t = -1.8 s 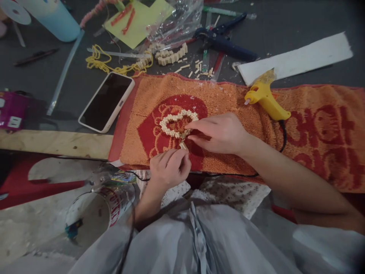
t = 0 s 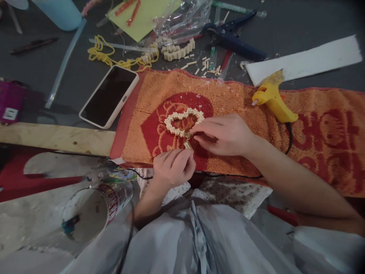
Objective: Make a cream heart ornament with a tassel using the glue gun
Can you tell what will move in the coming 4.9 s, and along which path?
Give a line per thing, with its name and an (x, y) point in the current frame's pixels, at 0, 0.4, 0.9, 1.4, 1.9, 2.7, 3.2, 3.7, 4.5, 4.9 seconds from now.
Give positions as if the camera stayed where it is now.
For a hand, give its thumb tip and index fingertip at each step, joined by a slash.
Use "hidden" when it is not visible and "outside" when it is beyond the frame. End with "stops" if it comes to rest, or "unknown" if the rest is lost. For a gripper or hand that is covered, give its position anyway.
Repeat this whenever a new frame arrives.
right hand: (197, 135)/(193, 134) (200, 134)/(194, 134) (202, 132)/(200, 134) (201, 131)/(197, 132) (195, 134)/(193, 134) (198, 132)/(196, 135) (205, 132)/(202, 130) (199, 137)/(197, 135) (195, 132)/(194, 135) (198, 132)/(196, 135)

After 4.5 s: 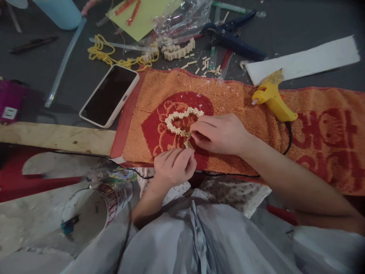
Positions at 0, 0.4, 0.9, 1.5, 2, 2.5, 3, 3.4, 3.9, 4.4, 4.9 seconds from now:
right hand: (196, 131)/(195, 134) (198, 131)/(196, 134) (213, 119)/(210, 115) (198, 133)/(195, 130) (197, 130)/(195, 134) (223, 104)/(224, 107) (209, 128)/(207, 124) (197, 133)/(194, 133) (196, 132)/(195, 136) (200, 128)/(198, 128) (221, 121)/(229, 123)

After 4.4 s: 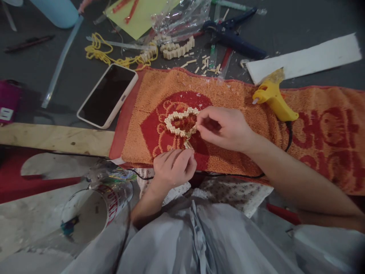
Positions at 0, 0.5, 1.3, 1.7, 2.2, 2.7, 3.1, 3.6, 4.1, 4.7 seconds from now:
right hand: (200, 128)/(198, 128) (221, 122)/(230, 123) (196, 133)/(194, 135) (196, 134)/(195, 138) (216, 127)/(216, 131) (205, 141)/(205, 138) (197, 134)/(193, 133) (197, 132)/(194, 136) (221, 101)/(220, 108) (229, 111)/(225, 117)

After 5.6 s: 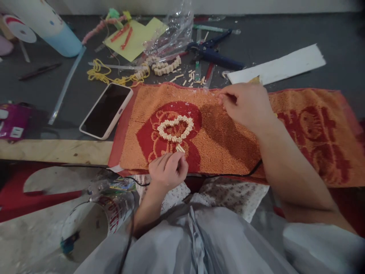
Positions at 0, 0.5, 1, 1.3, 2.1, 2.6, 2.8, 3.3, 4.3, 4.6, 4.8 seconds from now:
left hand: (180, 155)/(184, 156) (180, 156)/(184, 156) (180, 156)/(185, 156) (180, 156)/(185, 157) (180, 156)/(185, 155) (180, 155)/(185, 155) (180, 156)/(185, 155) (180, 156)/(184, 156) (181, 164)/(185, 163) (181, 165)/(184, 164) (178, 165)/(182, 164)
right hand: (223, 98)/(216, 101) (218, 102)/(212, 105) (216, 105)/(212, 107) (211, 108)/(206, 111) unknown

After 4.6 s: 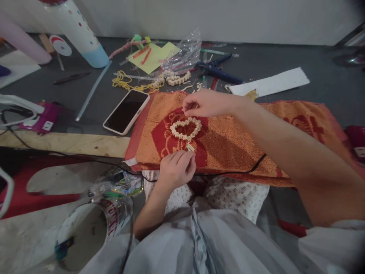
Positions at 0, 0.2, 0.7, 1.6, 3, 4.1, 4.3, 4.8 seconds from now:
left hand: (191, 158)/(194, 157) (189, 157)/(192, 156) (173, 149)/(175, 148) (171, 123)/(174, 125) (204, 99)/(200, 100) (176, 61)/(174, 66) (194, 78)/(191, 80) (198, 92)/(197, 92)
right hand: (188, 114)/(186, 115) (188, 112)/(185, 113) (207, 97)/(210, 105) (219, 122)/(216, 126) (244, 64)/(216, 63) (242, 65)/(212, 67) (246, 64)/(213, 65) (255, 62)/(220, 63)

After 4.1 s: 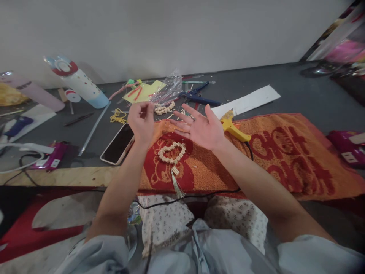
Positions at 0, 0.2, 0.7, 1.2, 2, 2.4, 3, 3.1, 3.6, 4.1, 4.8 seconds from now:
left hand: (154, 104)/(155, 107) (171, 115)/(170, 115) (177, 124)/(177, 123) unknown
right hand: (206, 102)/(183, 105) (208, 101)/(183, 104) (214, 99)/(188, 102) (213, 99)/(184, 101) (211, 102)/(179, 106) (214, 102)/(177, 102) (217, 99)/(182, 99) (217, 100)/(183, 99) (216, 101)/(184, 100) (223, 98)/(185, 97) (222, 99)/(186, 97)

